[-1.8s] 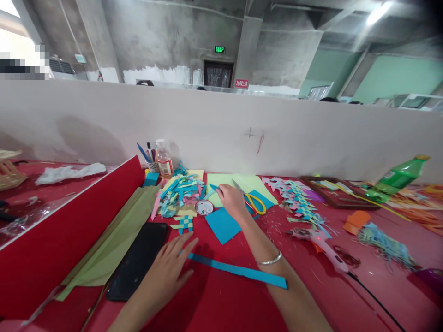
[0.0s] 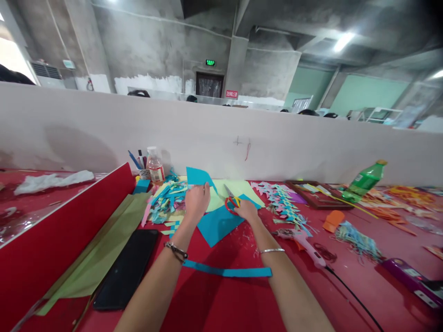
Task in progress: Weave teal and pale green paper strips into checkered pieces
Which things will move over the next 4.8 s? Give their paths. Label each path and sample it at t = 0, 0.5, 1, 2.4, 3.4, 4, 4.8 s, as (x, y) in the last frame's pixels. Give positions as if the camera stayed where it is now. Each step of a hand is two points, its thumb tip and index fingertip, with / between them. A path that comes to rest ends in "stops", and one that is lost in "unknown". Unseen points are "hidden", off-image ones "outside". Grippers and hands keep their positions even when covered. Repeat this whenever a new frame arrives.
long teal paper piece: (203, 182) (195, 178) (236, 217) (247, 304) (233, 308) (234, 304) (237, 302)
left hand: (208, 185)/(207, 196) (191, 187)/(187, 207) (221, 257)/(227, 246) (219, 326)/(222, 313) (199, 313)/(192, 314) (195, 307)/(189, 307) outside/(231, 314)
right hand: (235, 208)/(239, 207) (243, 201)/(242, 197) (249, 235)/(244, 228) (246, 320)/(236, 311) (232, 303)/(236, 304) (230, 299)/(233, 301) (228, 300)/(233, 300)

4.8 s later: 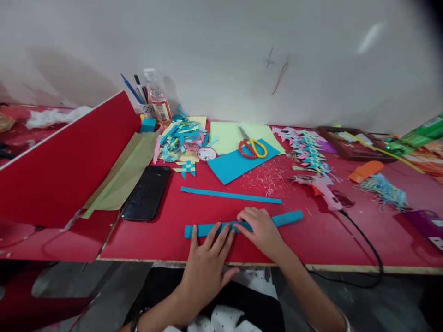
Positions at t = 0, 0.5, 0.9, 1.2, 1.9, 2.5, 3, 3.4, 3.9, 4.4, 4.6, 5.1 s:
long teal paper piece: (242, 225) (241, 226) (240, 227) (238, 225) (234, 224) (233, 224) (236, 224) (234, 223) (233, 223) (216, 230) stops
left hand: (237, 266)/(237, 232) (234, 265)/(235, 233) (229, 260)/(224, 228) (201, 234)/(208, 228) (196, 225)/(192, 226) (203, 237)/(213, 224) (228, 265)/(224, 229) (227, 263)/(224, 228) (226, 262)/(223, 229) (245, 265)/(243, 229) (250, 265)/(253, 232) (248, 264)/(250, 232)
right hand: (234, 224)/(239, 224) (235, 224)/(240, 224) (234, 225)/(240, 225) (233, 234)/(229, 230) (221, 224)/(228, 222) (221, 223)/(228, 222) (238, 223)/(243, 220) (262, 221)/(266, 219) (268, 217)/(272, 219) (256, 221)/(259, 222) (254, 225)/(258, 223) (265, 220)/(271, 225)

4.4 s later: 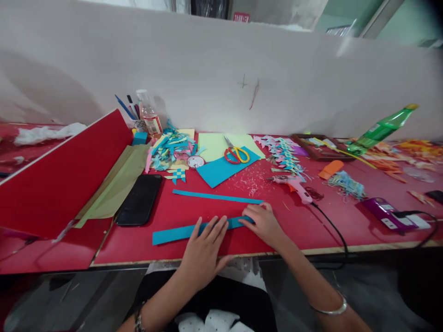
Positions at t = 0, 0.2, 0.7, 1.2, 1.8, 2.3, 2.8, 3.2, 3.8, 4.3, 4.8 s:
long teal paper piece: (206, 229) (202, 228) (204, 228) (206, 227) (207, 228) (208, 222) (211, 221) (213, 220) (213, 228) (212, 230) (218, 226)
left hand: (232, 256)/(229, 224) (237, 256)/(238, 227) (235, 256)/(235, 227) (187, 267)/(188, 236) (159, 267)/(160, 239) (131, 217)/(116, 199) (132, 217)/(113, 201) (178, 220)/(180, 203) (215, 233)/(216, 221) (213, 233)/(211, 229) (141, 223)/(140, 210)
right hand: (241, 218)/(245, 219) (239, 221)/(243, 220) (249, 217)/(255, 221) stops

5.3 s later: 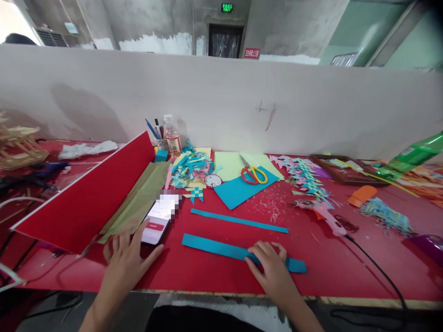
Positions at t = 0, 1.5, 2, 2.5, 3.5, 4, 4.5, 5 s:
left hand: (157, 243)/(146, 219) (163, 211)/(161, 200) unknown
right hand: (250, 256)/(248, 257) (249, 254)/(248, 256) (250, 256)/(248, 256) (250, 255)/(247, 255) (245, 255)/(240, 253) (237, 249)/(236, 251) (235, 249)/(236, 249) (237, 253)/(238, 249)

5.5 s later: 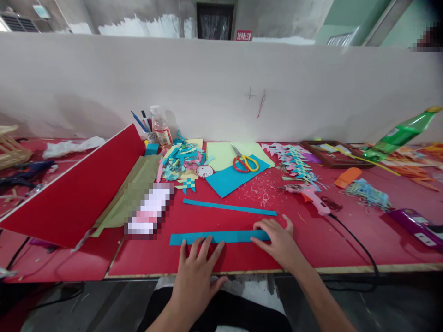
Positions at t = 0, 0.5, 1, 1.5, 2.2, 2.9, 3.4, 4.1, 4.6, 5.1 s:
long teal paper piece: (227, 237) (227, 236) (228, 242) (226, 240) (216, 251) (209, 254) (215, 242) (226, 238) (219, 251) (221, 240)
left hand: (225, 274)/(225, 241) (222, 273)/(225, 242) (216, 244)/(220, 236) (222, 238)/(220, 240) (209, 247)/(204, 254) (200, 247)/(196, 255) (170, 228)/(175, 215) (210, 234)/(198, 249) (212, 245)/(202, 253) (200, 234)/(198, 241)
right hand: (254, 236)/(256, 232) (287, 234)/(283, 226) (241, 250)/(236, 237) (236, 237)/(234, 242) (256, 242)/(249, 229) (223, 254)/(233, 265) (245, 240)/(248, 249) (254, 229)/(253, 238) (232, 248)/(225, 243) (236, 232)/(236, 240)

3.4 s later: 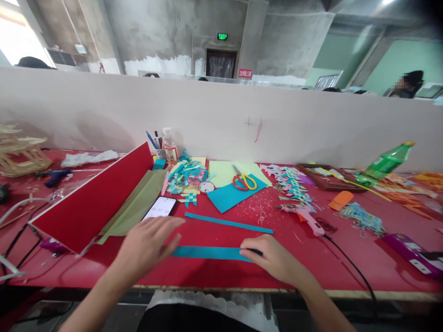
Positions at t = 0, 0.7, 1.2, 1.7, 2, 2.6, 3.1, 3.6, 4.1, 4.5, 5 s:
long teal paper piece: (215, 253) (225, 249) (218, 262) (220, 252) (247, 236) (225, 247) (225, 248) (222, 247) (219, 246) (227, 248) (223, 252)
left hand: (176, 235)/(180, 224) (211, 244)/(198, 258) (212, 255)/(202, 264) (201, 245)/(199, 252) (174, 236)/(174, 243) (218, 243)/(214, 248) (211, 244)/(207, 253) (211, 244)/(206, 250) (194, 235)/(193, 240) (198, 234)/(204, 223) (219, 251)/(210, 260)
right hand: (242, 252)/(245, 263) (251, 244)/(250, 252) (230, 258)/(224, 254) (234, 244)/(234, 253) (271, 239)/(271, 247) (235, 242)/(233, 247) (247, 244)/(246, 251) (234, 242)/(229, 237) (235, 243)/(241, 257) (242, 246)/(247, 260) (228, 249)/(228, 256)

